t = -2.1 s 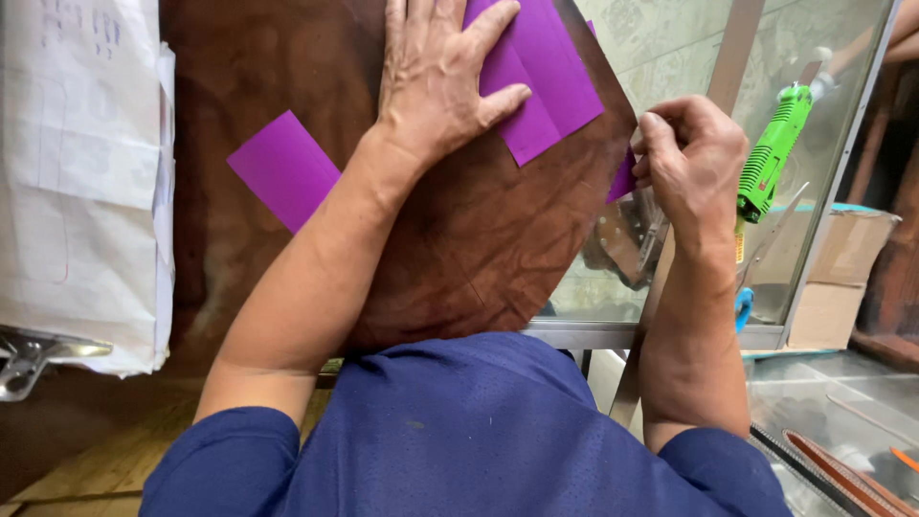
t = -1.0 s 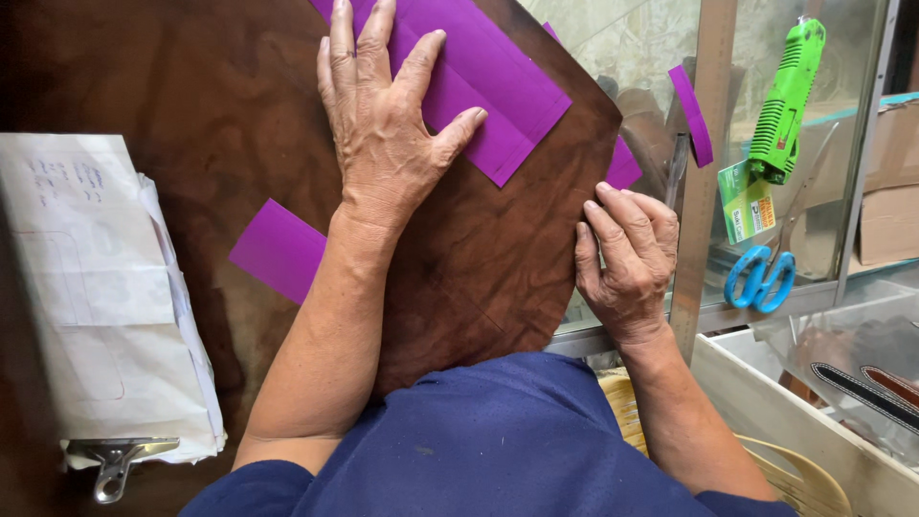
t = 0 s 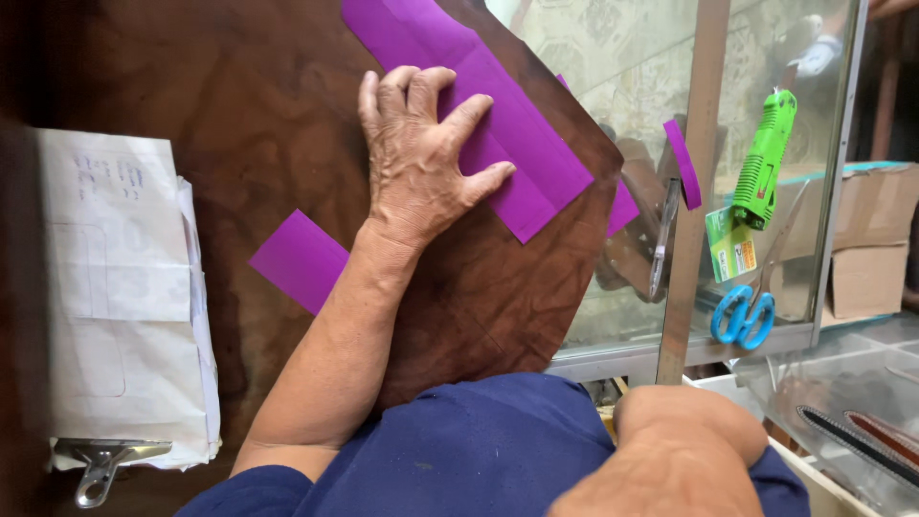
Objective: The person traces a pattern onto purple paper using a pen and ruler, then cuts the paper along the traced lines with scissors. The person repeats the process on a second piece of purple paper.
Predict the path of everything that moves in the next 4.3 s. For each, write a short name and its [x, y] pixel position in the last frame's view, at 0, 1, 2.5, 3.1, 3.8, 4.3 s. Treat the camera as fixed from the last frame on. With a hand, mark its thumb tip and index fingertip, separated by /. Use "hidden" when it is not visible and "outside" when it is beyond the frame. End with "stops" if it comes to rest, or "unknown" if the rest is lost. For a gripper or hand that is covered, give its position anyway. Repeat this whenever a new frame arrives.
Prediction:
long purple paper template: [481, 112] [481, 93] [480, 85] [482, 82] [484, 84] [484, 92]
left hand: [507, 171]/[480, 98] [499, 127]/[465, 49] [487, 101]/[444, 14] [504, 119]/[464, 19] [501, 117]/[459, 18] [499, 126]/[458, 26]
right hand: [619, 446]/[596, 436] [535, 225]/[544, 193] [537, 212]/[549, 181] [554, 217]/[559, 198] [598, 210]/[598, 197] [781, 283]/[799, 274]

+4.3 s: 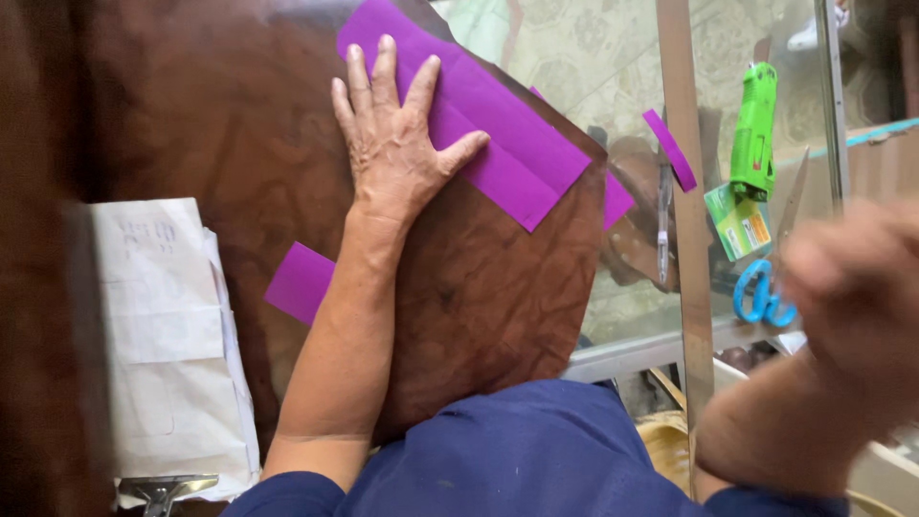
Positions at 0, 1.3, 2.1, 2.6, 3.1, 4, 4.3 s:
right hand: [778, 243]/[795, 232] [532, 209]/[542, 183] [533, 208]/[543, 190] [531, 209]/[546, 188] [527, 208]/[545, 188] stops

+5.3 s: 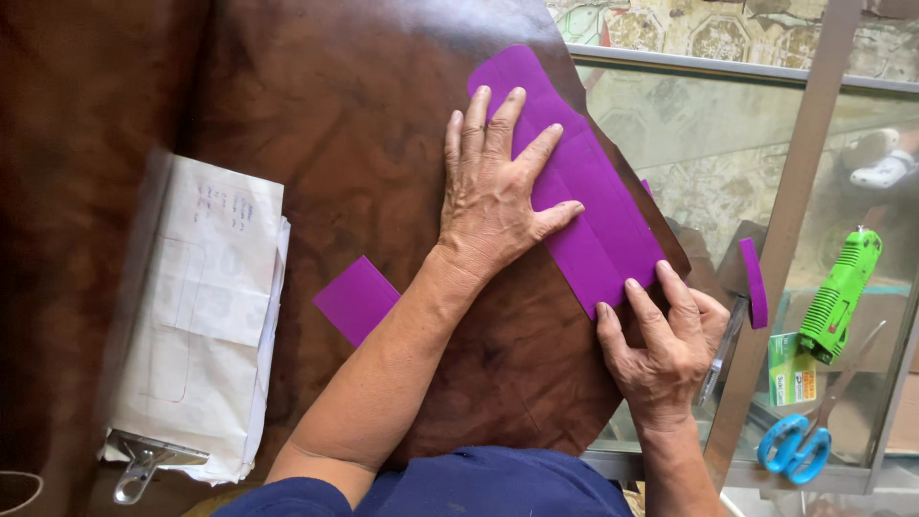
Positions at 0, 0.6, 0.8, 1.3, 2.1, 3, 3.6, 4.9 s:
silver pen: [722, 352] [722, 352] [722, 352] [722, 352] [722, 352] [765, 339] [672, 323] [639, 362]
left hand: [580, 208]/[557, 124] [580, 208]/[559, 122] [579, 209]/[559, 123] [581, 209]/[562, 124] [612, 292]/[645, 283] [621, 280]/[646, 273] [630, 293]/[648, 272] [623, 283]/[665, 266]
right hand: [606, 300]/[628, 286] [604, 300]/[630, 284] [604, 299]/[629, 284] [607, 296]/[634, 282] [876, 370]/[878, 359] [753, 338]/[755, 341] [645, 320]/[655, 319] [631, 330]/[638, 335]

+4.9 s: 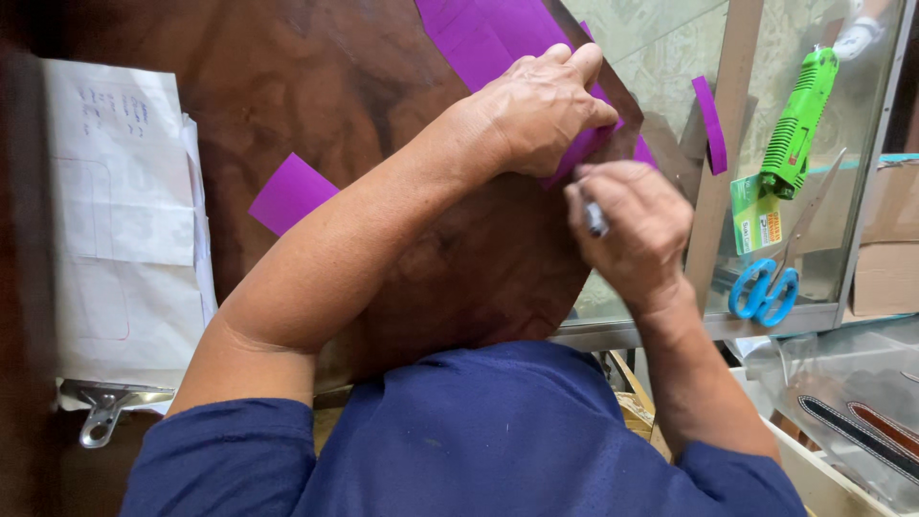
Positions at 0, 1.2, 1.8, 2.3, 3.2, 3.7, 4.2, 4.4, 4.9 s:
long purple paper template: [500, 36] [401, 114] [359, 91] [430, 129] [454, 112] stops
silver pen: [592, 213] [640, 94] [654, 69] [654, 75] [582, 162] [582, 160] [579, 169] stops
large brown leather sheet: [266, 69] [272, 204] [245, 206] [314, 174] [219, 64] stops
left hand: [573, 148]/[615, 124] [463, 172]/[466, 122] [418, 136]/[400, 82] [511, 250]/[524, 198] [459, 106]/[405, 17] stops
right hand: [578, 179]/[586, 181] [612, 120]/[624, 127] [617, 95]/[632, 93] [613, 97]/[625, 98] [530, 181]/[570, 153] [530, 179]/[570, 147] [537, 183]/[570, 151] [534, 189]/[565, 159] [537, 184]/[565, 157]

